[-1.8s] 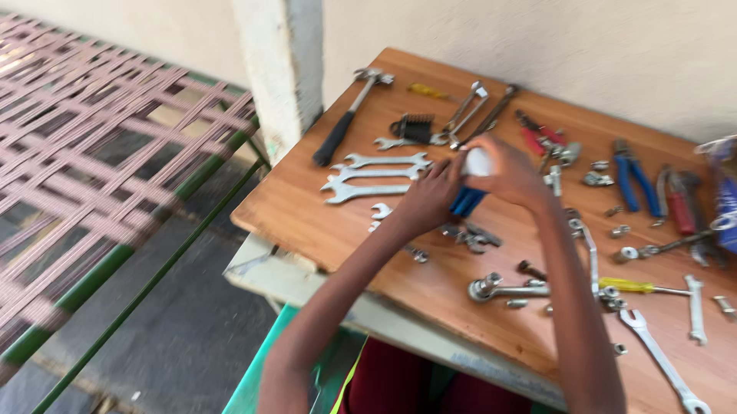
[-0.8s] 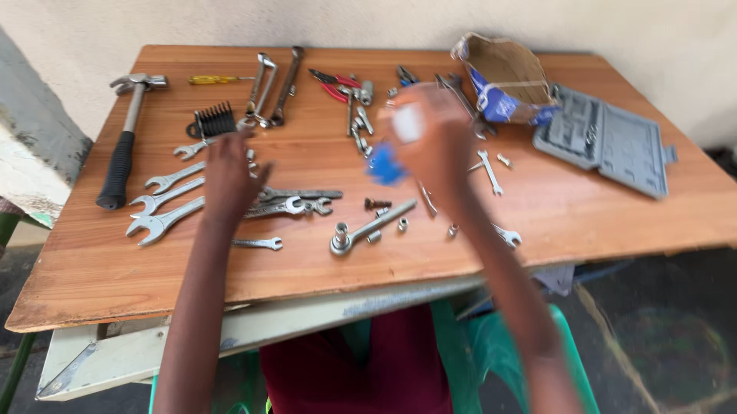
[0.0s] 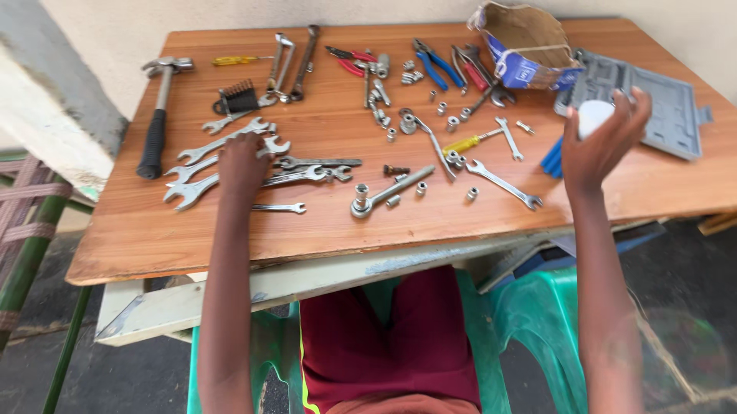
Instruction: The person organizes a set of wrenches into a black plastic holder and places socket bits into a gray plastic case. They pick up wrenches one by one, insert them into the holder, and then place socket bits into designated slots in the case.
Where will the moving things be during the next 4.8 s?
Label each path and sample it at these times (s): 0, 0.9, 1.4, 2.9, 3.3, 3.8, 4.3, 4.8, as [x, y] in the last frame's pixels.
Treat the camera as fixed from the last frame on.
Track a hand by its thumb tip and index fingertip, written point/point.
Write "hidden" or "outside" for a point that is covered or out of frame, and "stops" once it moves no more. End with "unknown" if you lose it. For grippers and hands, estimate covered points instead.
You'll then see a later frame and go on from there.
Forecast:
blue container with white cap: [577, 138] [571, 155] stops
black plastic wrench holder: [237, 100] [237, 100] [237, 100] [220, 162] [190, 162] [210, 162] [286, 170] [287, 185]
small silver open-end wrench: [509, 138] [509, 138] [509, 138] [502, 146] [496, 134] [508, 132] [344, 198] [276, 207]
left hand: [270, 155]/[260, 145] [191, 126]/[192, 134] [212, 126]/[209, 127] [187, 139]/[201, 152] [163, 163]/[158, 166] [205, 169]/[181, 172] [275, 188]/[254, 162] [281, 215]/[274, 198]
right hand: [571, 120]/[611, 98] [510, 147]/[519, 151] [509, 143]/[531, 142] [499, 157]/[514, 156] [492, 145]/[506, 135] [515, 140]/[517, 142] [373, 210]/[365, 194] [302, 210]/[293, 198]

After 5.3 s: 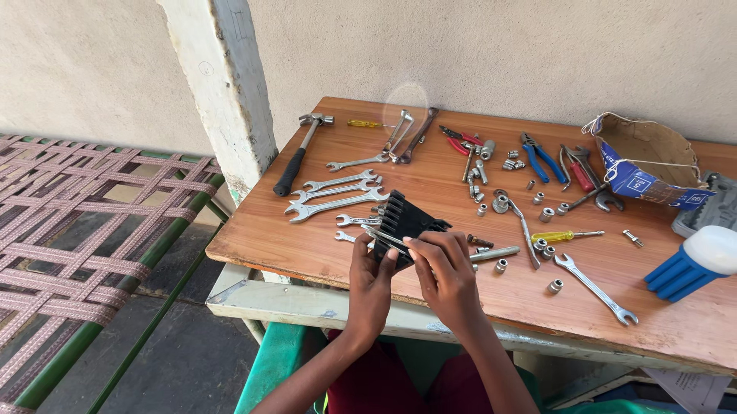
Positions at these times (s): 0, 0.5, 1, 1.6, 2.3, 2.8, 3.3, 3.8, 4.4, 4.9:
black plastic wrench holder: [403, 227] [411, 232] [402, 236] [415, 234] [412, 245] [408, 242] [330, 210] [339, 161] [329, 166] [329, 169]
small silver open-end wrench: [394, 241] [401, 245] [400, 246] [416, 260] [423, 255] [405, 259] [331, 220] [344, 169] [337, 177] [337, 182]
left hand: [393, 249]/[387, 234] [396, 258]/[390, 238] [396, 264]/[386, 238] [410, 270]/[398, 237] [409, 279]/[399, 256] [390, 250]/[392, 249] [327, 211]/[321, 210] [337, 159]/[317, 156] [329, 168]/[305, 171] [330, 171]/[311, 172]
right hand: [413, 249]/[410, 238] [418, 259]/[420, 248] [417, 269]/[410, 244] [430, 270]/[430, 255] [436, 264]/[442, 260] [413, 264]/[419, 258] [355, 227]/[353, 219] [449, 174]/[452, 172] [433, 208]/[437, 204] [430, 208]/[435, 203]

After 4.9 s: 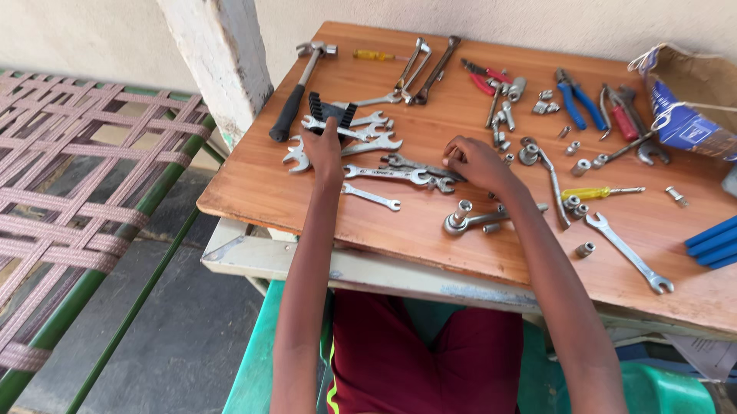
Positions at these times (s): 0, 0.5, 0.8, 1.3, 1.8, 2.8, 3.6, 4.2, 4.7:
black plastic wrench holder: [332, 115] [331, 117] [338, 112] [349, 85] [337, 91] [403, 115] [442, 112] [439, 119] [442, 113]
small silver open-end wrench: [341, 130] [342, 134] [346, 128] [352, 108] [344, 111] [404, 127] [443, 131] [440, 137] [445, 128]
small silver open-end wrench: [371, 197] [371, 197] [371, 197] [371, 197] [372, 188] [462, 116] [466, 127] [467, 127] [471, 122]
left hand: [332, 117]/[311, 117] [337, 122]/[320, 125] [344, 117]/[329, 118] [350, 94]/[337, 92] [340, 97]/[330, 98] [406, 115]/[394, 118] [441, 123]/[433, 122] stops
right hand: [444, 161]/[449, 155] [442, 168]/[443, 161] [438, 155]/[448, 152] [410, 145]/[414, 145] [376, 200]/[394, 194] [462, 120]/[459, 130] [456, 141]/[463, 144] [454, 146]/[458, 142] [458, 142]/[457, 140]

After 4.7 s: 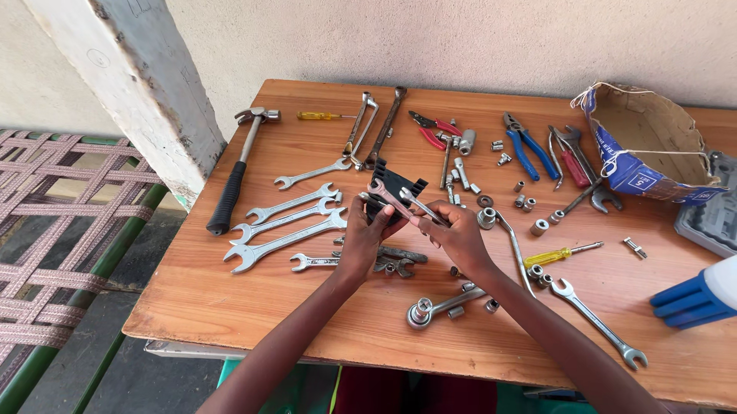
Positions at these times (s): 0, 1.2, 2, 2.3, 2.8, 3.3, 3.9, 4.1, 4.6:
black plastic wrench holder: [394, 190] [333, 181] [373, 179] [394, 188] [403, 190] [409, 197] stops
small silver open-end wrench: [400, 206] [453, 207] [416, 212] [406, 216] [407, 214] [413, 213] [415, 214] stops
small silver open-end wrench: [425, 208] [422, 273] stops
left hand: [389, 205]/[384, 198] [338, 183]/[330, 185] [368, 194]/[363, 185] [391, 209]/[385, 195] [401, 220]/[393, 199] [406, 222]/[403, 202] [404, 216]/[405, 204] stops
right hand: [415, 223]/[415, 217] [442, 206]/[453, 219] [423, 216]/[419, 211] [416, 218]/[417, 211] [414, 222]/[414, 210] [417, 219]/[418, 210] [427, 221]/[424, 207] [425, 223]/[423, 208] [422, 228]/[420, 214]

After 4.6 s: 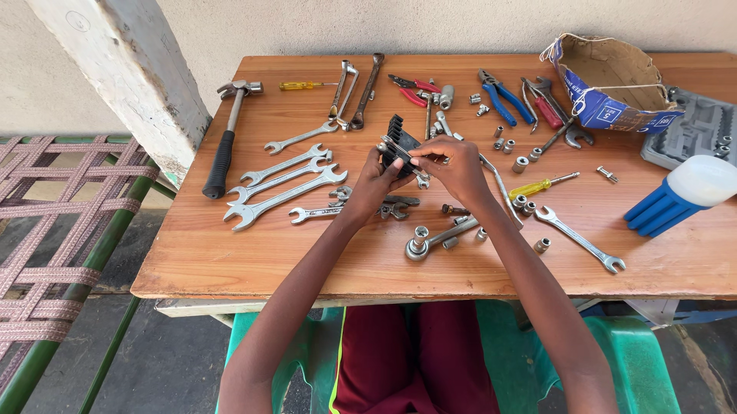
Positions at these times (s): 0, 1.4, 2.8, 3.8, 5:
black plastic wrench holder: [401, 144] [400, 145] [396, 142] [396, 146] [365, 135]
small silver open-end wrench: [405, 155] [406, 157] [392, 162] [392, 160] [362, 145]
small silver open-end wrench: [420, 181] [420, 181] [420, 181] [420, 181] [405, 173]
left hand: [400, 159]/[398, 151] [402, 159]/[398, 154] [385, 145]/[384, 146] [366, 141]/[386, 143] [367, 146]/[355, 142]
right hand: [413, 162]/[411, 150] [412, 164]/[412, 153] [401, 164]/[430, 133] [413, 170]/[413, 153] [421, 183]/[422, 177]

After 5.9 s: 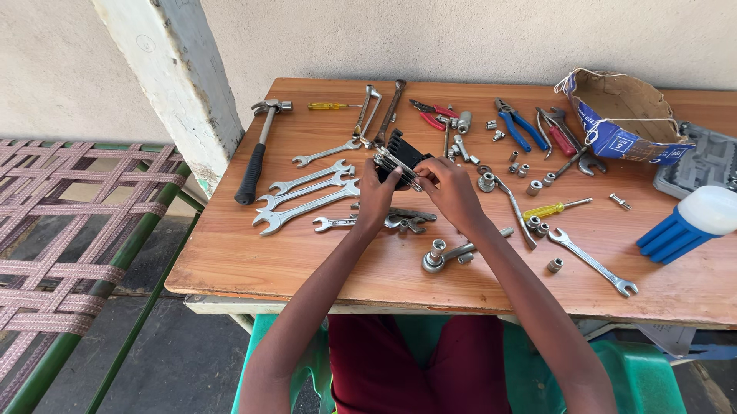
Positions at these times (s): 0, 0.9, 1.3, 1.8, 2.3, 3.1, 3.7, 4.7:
small silver open-end wrench: [394, 173] [395, 174] [395, 175] [393, 173] [396, 176] [392, 173] [385, 172] [379, 173]
small silver open-end wrench: [403, 166] [401, 169] [402, 172] [399, 171] [400, 173] [396, 169] [388, 169] [382, 170]
left hand: [398, 168]/[390, 164] [407, 168]/[390, 168] [404, 165]/[390, 166] [393, 158]/[386, 165] [393, 159]/[386, 167] [393, 167]/[383, 166] [380, 162]/[376, 163] [384, 156]/[361, 151]
right hand: [415, 180]/[417, 170] [415, 184]/[415, 174] [412, 185]/[418, 175] [418, 176]/[425, 174] [417, 181]/[416, 188] [420, 185]/[416, 188] [430, 160]/[425, 162] [414, 175]/[400, 193]

